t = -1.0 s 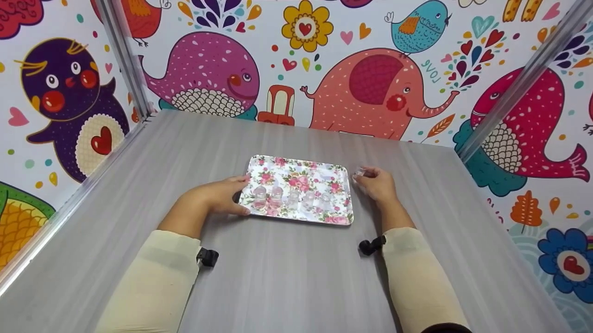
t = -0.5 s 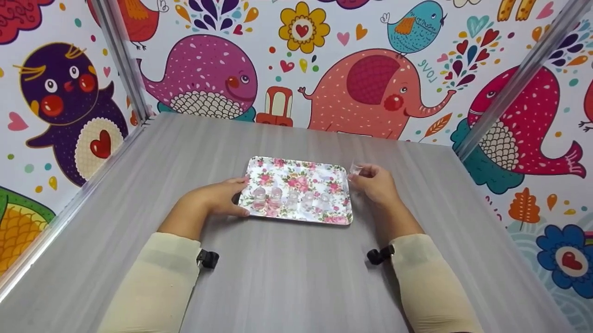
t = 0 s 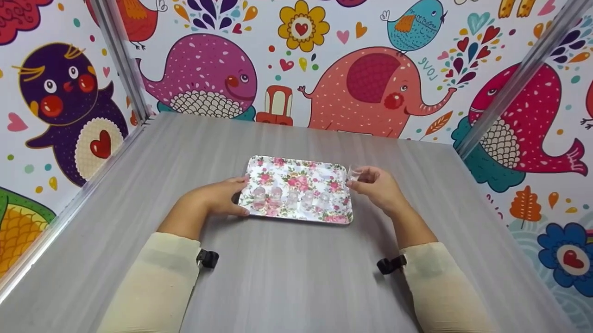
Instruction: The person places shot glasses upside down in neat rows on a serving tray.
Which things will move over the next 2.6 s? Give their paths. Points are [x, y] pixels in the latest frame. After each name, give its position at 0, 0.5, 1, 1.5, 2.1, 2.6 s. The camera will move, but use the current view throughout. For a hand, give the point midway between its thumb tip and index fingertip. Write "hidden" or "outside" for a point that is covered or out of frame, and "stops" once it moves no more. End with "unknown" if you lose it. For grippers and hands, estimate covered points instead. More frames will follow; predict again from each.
clear shot glass: [354, 175] [353, 172] [356, 174] [348, 182] [341, 199] [340, 200]
right hand: [349, 183] [349, 181] [349, 177] [343, 187] [335, 203] [335, 203]

